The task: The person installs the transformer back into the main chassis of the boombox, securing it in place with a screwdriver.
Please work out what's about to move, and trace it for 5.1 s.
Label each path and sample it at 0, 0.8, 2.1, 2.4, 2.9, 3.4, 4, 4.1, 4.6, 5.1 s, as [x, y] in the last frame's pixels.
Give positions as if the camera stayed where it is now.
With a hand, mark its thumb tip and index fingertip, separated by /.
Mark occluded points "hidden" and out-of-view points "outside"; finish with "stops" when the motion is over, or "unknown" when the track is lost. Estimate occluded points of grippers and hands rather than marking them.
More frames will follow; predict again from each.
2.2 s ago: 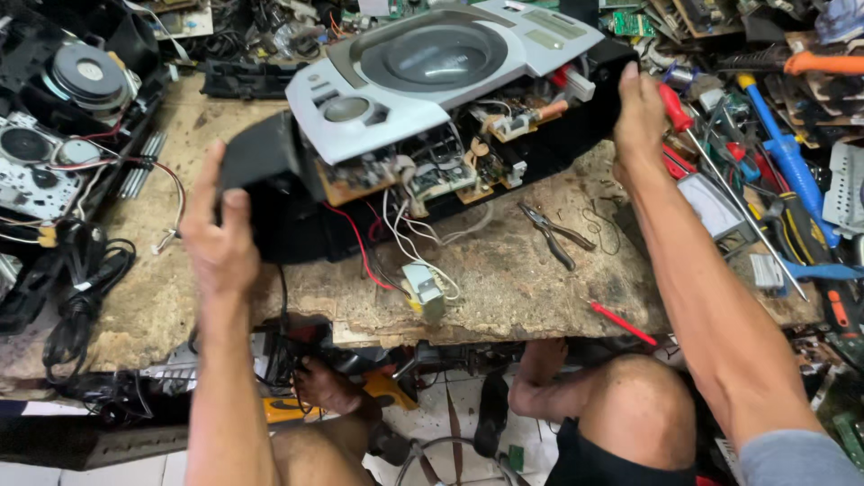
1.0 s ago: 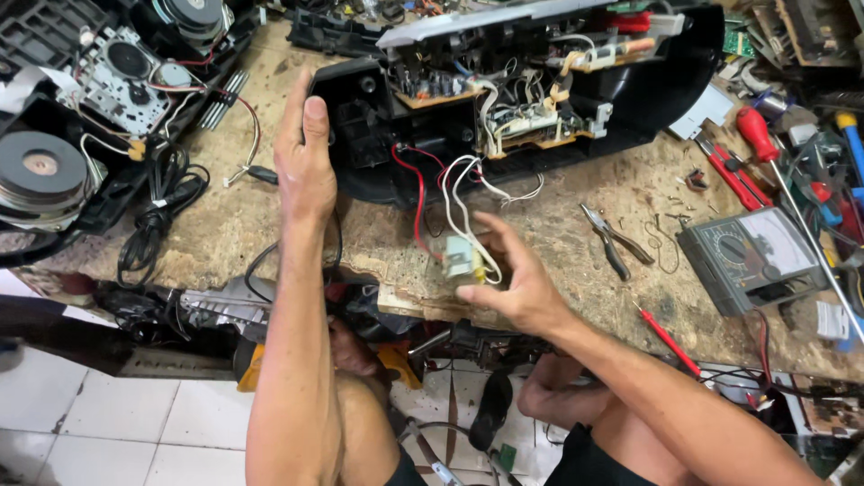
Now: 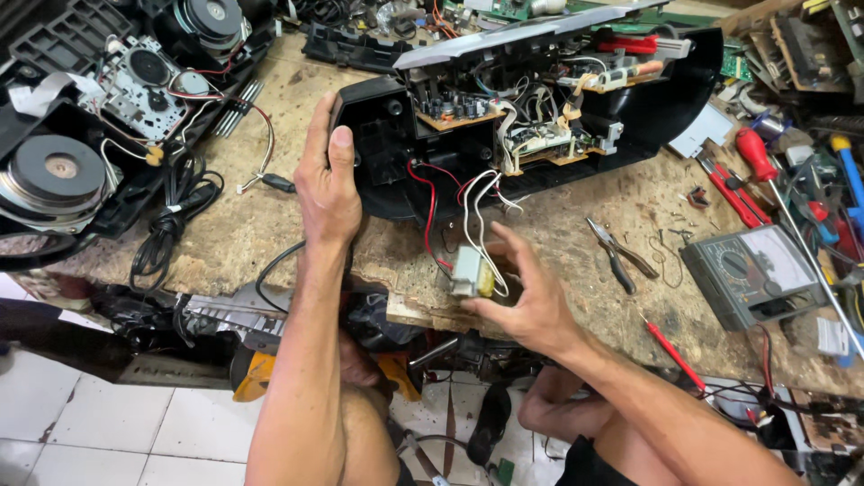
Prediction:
black boombox chassis with silver top: [520, 108] [518, 113] [541, 110] [543, 110] [523, 107] [521, 110] [518, 121] [520, 121] [536, 117] [548, 106]
small metal transformer with yellow coil: [473, 273] [490, 253] [412, 200] [408, 190] [438, 205] [422, 230] [435, 254] [432, 255] [445, 258] [445, 258]
left hand: [340, 126]/[329, 91] [348, 133]/[334, 91] [349, 146]/[359, 103] [349, 135]/[357, 95] [346, 129]/[350, 86] [353, 131]/[354, 90] [350, 138]/[352, 96] [347, 139]/[349, 98] [349, 144]/[351, 106] [378, 195]/[374, 172]
right hand: [471, 304]/[499, 221] [508, 243]/[493, 201] [396, 212]/[457, 161] [400, 202]/[453, 153] [465, 193]/[470, 161] [423, 259]/[467, 179] [443, 273]/[469, 205] [443, 274]/[463, 206] [489, 132]/[523, 33] [484, 70]/[486, 40]

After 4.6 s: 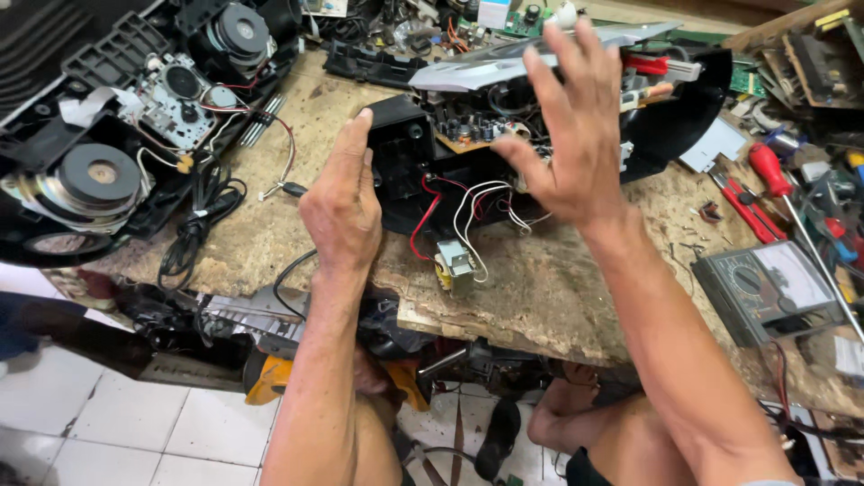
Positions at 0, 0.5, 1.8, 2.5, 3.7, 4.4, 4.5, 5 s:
black boombox chassis with silver top: [543, 128] [545, 120] [557, 120] stops
small metal transformer with yellow coil: [452, 263] [452, 263] [456, 261] [506, 265] [466, 238] [454, 215] [443, 204] [445, 189]
left hand: [365, 152]/[367, 117] [390, 200]/[387, 177] [469, 296]/[451, 267] [520, 309]/[501, 272] [482, 274]/[464, 241] [464, 250]/[448, 207] [455, 237]/[435, 192] [458, 216]/[446, 182]
right hand: [497, 141]/[529, 49] [493, 84]/[496, 56] [501, 86]/[503, 56] [501, 88]/[504, 58] [503, 91]/[503, 59] [500, 92]/[502, 61] stops

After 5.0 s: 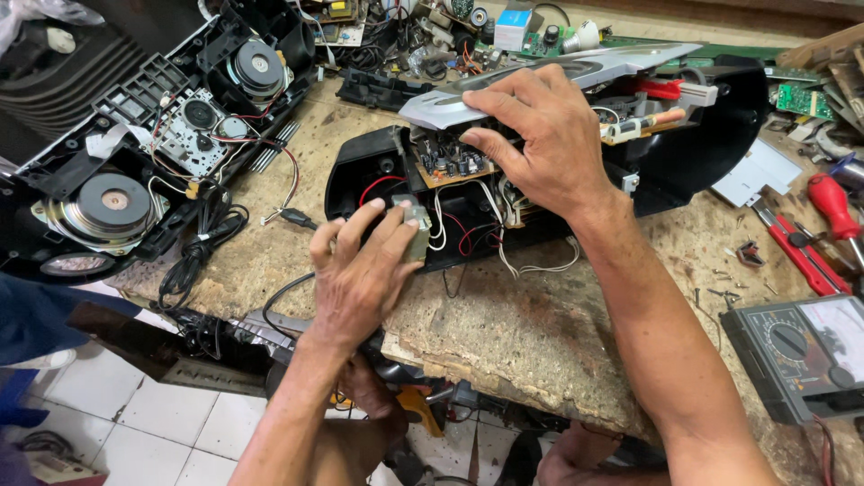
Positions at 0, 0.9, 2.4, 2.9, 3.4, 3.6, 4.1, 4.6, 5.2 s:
small metal transformer with yellow coil: [412, 229] [397, 227] [397, 235] [394, 234] [386, 230] [384, 226] [377, 226] [378, 231] [382, 237]
left hand: [425, 258]/[411, 223] [412, 255]/[395, 218] [413, 261]/[394, 219] [411, 261]/[392, 216] [405, 254]/[386, 210] [401, 251]/[385, 205] [379, 247]/[342, 198] [348, 224]/[320, 179] [357, 216]/[318, 173]
right hand: [461, 134]/[468, 99] [447, 139]/[463, 76] [420, 238]/[417, 216] [415, 234]/[424, 220] [420, 247]/[422, 222] [401, 226]/[397, 194] [388, 251]/[389, 194] [383, 249]/[380, 194] [388, 261]/[379, 198]

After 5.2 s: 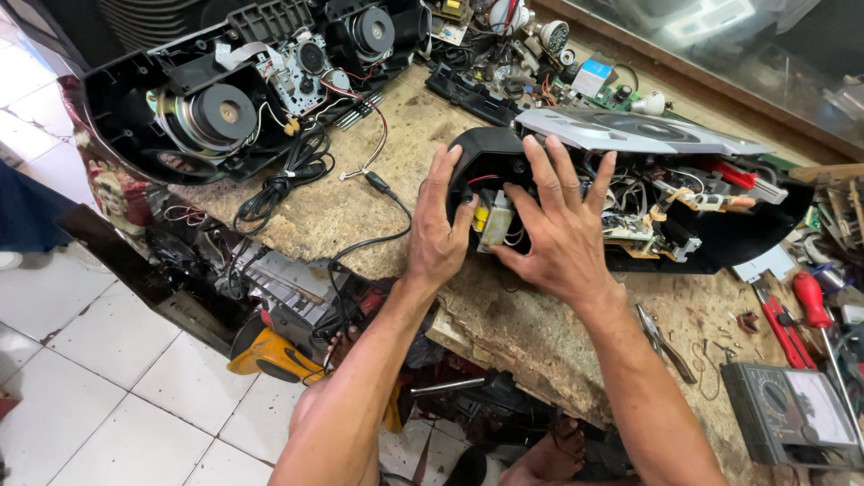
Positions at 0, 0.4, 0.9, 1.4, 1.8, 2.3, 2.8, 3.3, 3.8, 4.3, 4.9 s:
small metal transformer with yellow coil: [493, 221] [486, 206] [489, 207] [489, 206] [488, 210] [487, 206] [484, 206] [479, 200] stops
left hand: [473, 196]/[458, 148] [461, 203]/[457, 148] [466, 200]/[456, 150] [513, 260]/[495, 202] [499, 267]/[478, 184] [502, 256]/[476, 185] [495, 252]/[476, 189] [482, 221]/[418, 144] [497, 202]/[448, 144] [494, 203]/[446, 146] [489, 205]/[443, 152]
right hand: [485, 245]/[505, 187] [484, 230]/[500, 172] [493, 235]/[498, 170] [496, 238]/[502, 177] [495, 235]/[502, 181] [493, 234]/[501, 182] [495, 234]/[499, 179] [483, 228]/[493, 176] [476, 223]/[494, 173] [540, 216]/[521, 195] [518, 202]/[513, 188]

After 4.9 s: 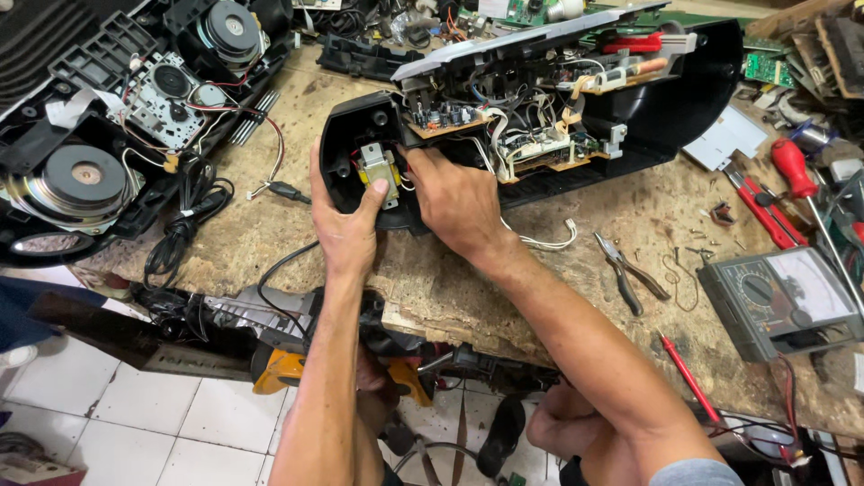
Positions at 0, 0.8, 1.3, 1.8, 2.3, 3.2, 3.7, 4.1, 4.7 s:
black boombox chassis with silver top: [527, 124] [530, 127] [533, 117] [520, 128] [531, 117] [554, 129] [537, 126] [517, 138] [518, 134]
left hand: [387, 182]/[319, 142] [392, 183]/[319, 142] [393, 189]/[317, 147] [386, 191]/[295, 140] [403, 176]/[364, 159] [404, 177]/[375, 155] [364, 176]/[313, 125] [348, 172]/[309, 125] [373, 185]/[310, 120]
right hand: [410, 171]/[401, 157] [414, 186]/[398, 170] [410, 164]/[406, 174] [407, 166]/[411, 173] [406, 168]/[407, 178] [410, 183]/[413, 195] [408, 166]/[411, 170] [404, 173]/[402, 167] [406, 170]/[412, 173]

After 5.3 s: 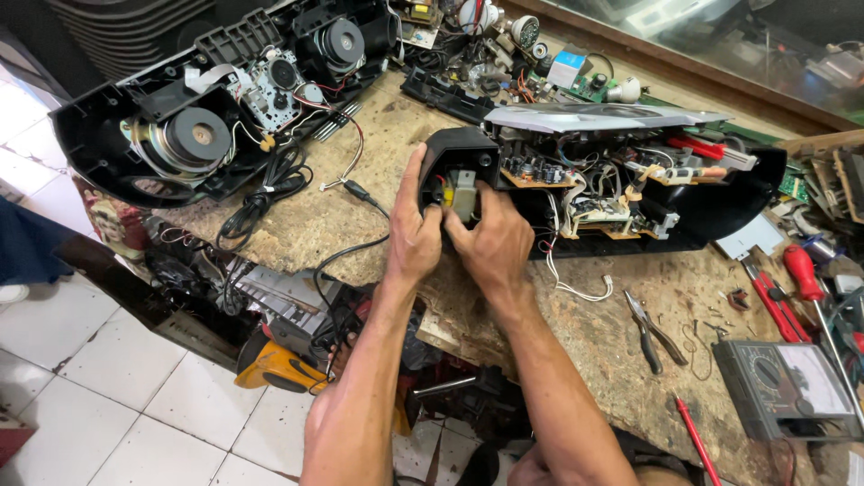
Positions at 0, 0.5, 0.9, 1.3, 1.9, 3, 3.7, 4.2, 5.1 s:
right hand: [446, 213]/[476, 186] [448, 202]/[475, 192] [445, 198]/[473, 196] [464, 193]/[472, 200] [447, 202]/[471, 211] [477, 213]/[476, 199] [511, 249]/[499, 228] [667, 267]/[650, 248] [681, 291]/[685, 284]

